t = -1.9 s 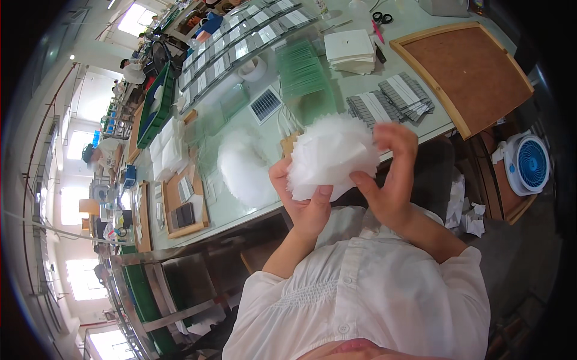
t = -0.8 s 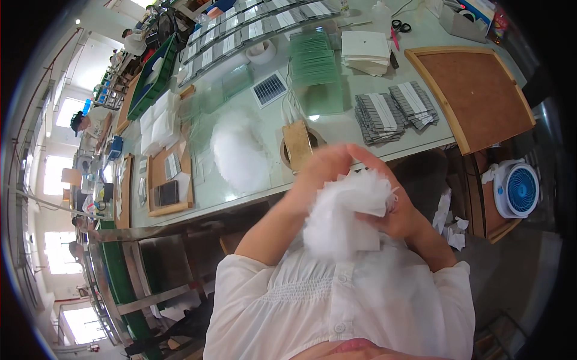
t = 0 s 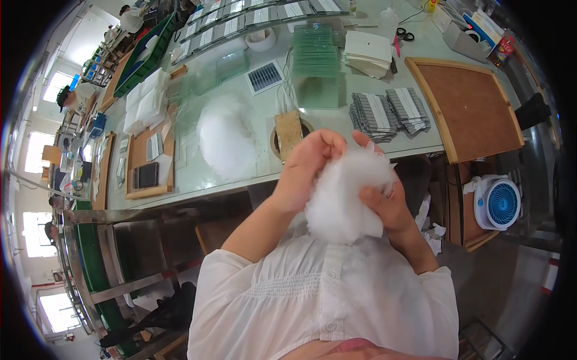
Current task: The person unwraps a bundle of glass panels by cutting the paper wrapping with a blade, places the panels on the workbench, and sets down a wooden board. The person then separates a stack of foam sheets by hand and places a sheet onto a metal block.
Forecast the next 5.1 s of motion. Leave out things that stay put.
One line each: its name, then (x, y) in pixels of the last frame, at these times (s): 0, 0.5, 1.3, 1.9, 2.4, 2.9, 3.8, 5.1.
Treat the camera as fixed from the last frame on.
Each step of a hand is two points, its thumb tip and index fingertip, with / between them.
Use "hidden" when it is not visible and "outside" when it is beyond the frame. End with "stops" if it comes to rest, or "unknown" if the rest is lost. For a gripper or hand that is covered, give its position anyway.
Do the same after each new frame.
fanned stack of white foam sheets: (348, 195) (362, 196) (364, 192) (356, 172) (379, 167) (384, 168) (384, 172) hidden
left hand: (324, 152)/(340, 153) (339, 172)/(342, 165) (334, 166)/(340, 144) (349, 189)/(347, 156) (356, 207)/(360, 178) (367, 194)/(370, 186) (340, 198)/(360, 190) (361, 120)/(411, 124)
right hand: (365, 195)/(357, 144) (374, 193)/(368, 146) (376, 192)/(370, 145) (370, 186)/(394, 140) (380, 182)/(397, 161) (379, 188)/(394, 159) (383, 179)/(386, 152) (477, 203)/(492, 194)

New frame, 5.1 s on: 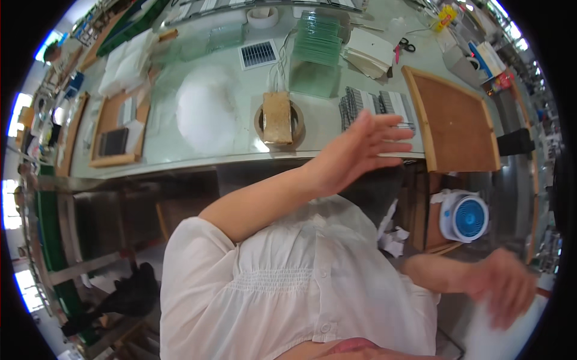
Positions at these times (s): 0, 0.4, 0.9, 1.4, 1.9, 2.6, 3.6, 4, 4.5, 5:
fanned stack of white foam sheets: (498, 331) (484, 337) (380, 206) (378, 208) (361, 205) (363, 198) (374, 189) (360, 189) (341, 199) (366, 175)
left hand: (362, 110)/(403, 124) (387, 132)/(421, 145) (378, 148)/(416, 144) (387, 194)/(384, 177) (350, 148)/(357, 167) (355, 154)/(362, 160) (344, 167)/(346, 153) (331, 141)/(327, 130) (305, 117)/(311, 116) (346, 188)/(351, 164)
right hand: (453, 207)/(467, 201) (436, 217)/(437, 207) (392, 205)/(393, 196) (384, 206)/(382, 180) (363, 202)/(360, 182) (370, 194)/(365, 175) (382, 189)/(382, 170) (370, 193)/(368, 177) (354, 206)/(354, 191) (365, 193)/(379, 161)

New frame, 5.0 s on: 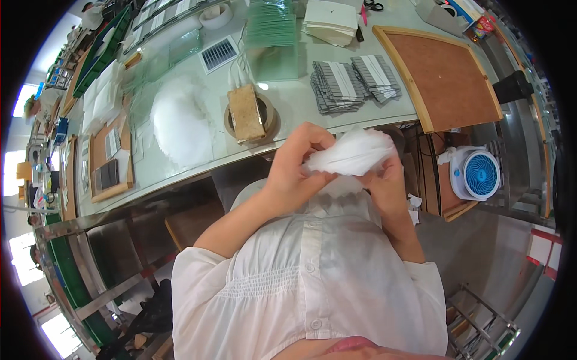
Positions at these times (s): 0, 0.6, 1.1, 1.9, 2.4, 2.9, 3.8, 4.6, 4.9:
fanned stack of white foam sheets: (352, 153) (354, 178) (340, 177) (370, 159) (377, 158) (232, 111) (173, 113) (175, 115) (170, 116)
translucent foam sheet: hidden hidden hidden (248, 79) (169, 82) hidden hidden hidden hidden
left hand: (333, 171)/(331, 145) (264, 126)/(280, 140) (326, 190)/(324, 157) (227, 65)/(216, 62) (153, 85)/(154, 78) (152, 124)/(142, 119) (180, 118)/(176, 109) (192, 115)/(185, 110) (185, 126)/(182, 118)
right hand: (354, 173)/(365, 133) (363, 175)/(355, 147) (348, 184)/(365, 139) (388, 157)/(372, 134) (395, 159)/(379, 134) (238, 108)/(237, 80) (199, 103)/(193, 94) (210, 126)/(200, 124) (178, 103)/(170, 103)

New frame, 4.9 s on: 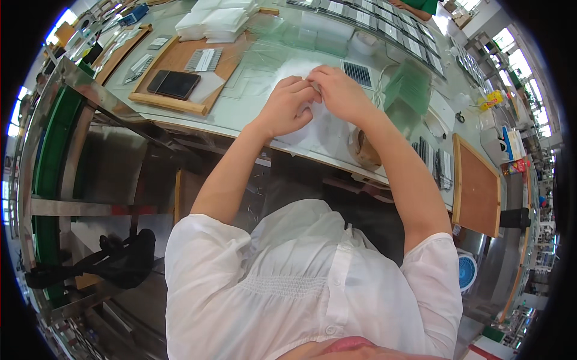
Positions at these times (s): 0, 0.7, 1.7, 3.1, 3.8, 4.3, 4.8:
left hand: (307, 107)/(314, 100) (302, 104)/(308, 96) (180, 88)/(170, 81) (315, 111)/(312, 94) (314, 103)/(311, 99) (314, 107)/(310, 99) (293, 89)/(293, 86)
right hand: (320, 86)/(311, 79) (417, 133)/(425, 119) (426, 116)/(423, 118) (387, 138)/(390, 130) (400, 153)/(401, 146) (395, 155)/(395, 150) (397, 158)/(396, 153)

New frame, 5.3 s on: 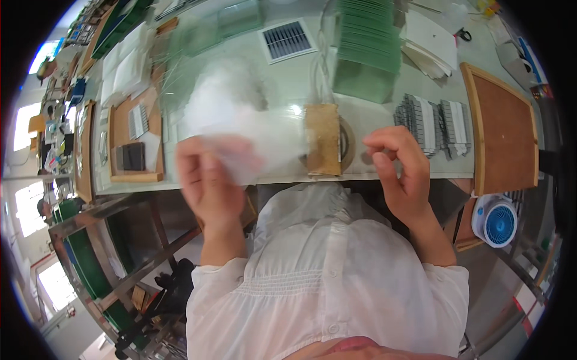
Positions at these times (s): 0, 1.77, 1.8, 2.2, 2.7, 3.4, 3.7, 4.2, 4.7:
translucent foam sheet: (261, 144) (339, 156) (337, 153) (324, 144) (326, 145) (327, 148) (322, 152) (321, 151) (321, 157)
stack of gray solar cell strips: (417, 123) (417, 123) (417, 123) (417, 123) (417, 123) (417, 123) (417, 123) (411, 128) (400, 137)
left hand: (204, 159)/(205, 149) (308, 189)/(309, 185) (307, 187)/(308, 181) (295, 175)/(298, 164) (302, 174)/(298, 166) (303, 175)/(297, 161) (295, 175)/(288, 161) (292, 172)/(286, 158) (288, 177)/(278, 163)
right hand: (372, 154)/(367, 143) (361, 140)/(354, 137) (360, 136)/(354, 130) (346, 127)/(340, 111) (347, 127)/(345, 109) (359, 125)/(355, 110) (400, 150)/(415, 103) (421, 162)/(415, 92) (402, 172)/(407, 101)

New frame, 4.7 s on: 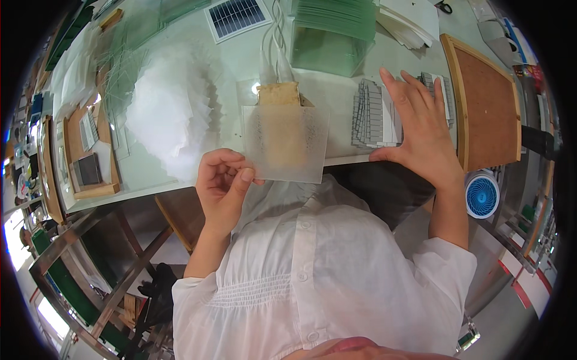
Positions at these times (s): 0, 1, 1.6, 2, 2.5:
translucent foam sheet: (285, 144) (284, 136) (287, 134) (285, 133) (266, 139)
gray solar cell strip with white band: hidden (384, 115) (386, 117) (391, 116) (296, 131)
left hand: (248, 172)/(236, 156) (250, 165)/(240, 149) (254, 163)/(245, 147) (252, 162)/(244, 147) (257, 163)/(249, 142)
right hand: (381, 153)/(386, 73) (385, 149)/(389, 89) (381, 150)/(393, 90) (383, 146)/(405, 85) (303, 171)/(296, 93)

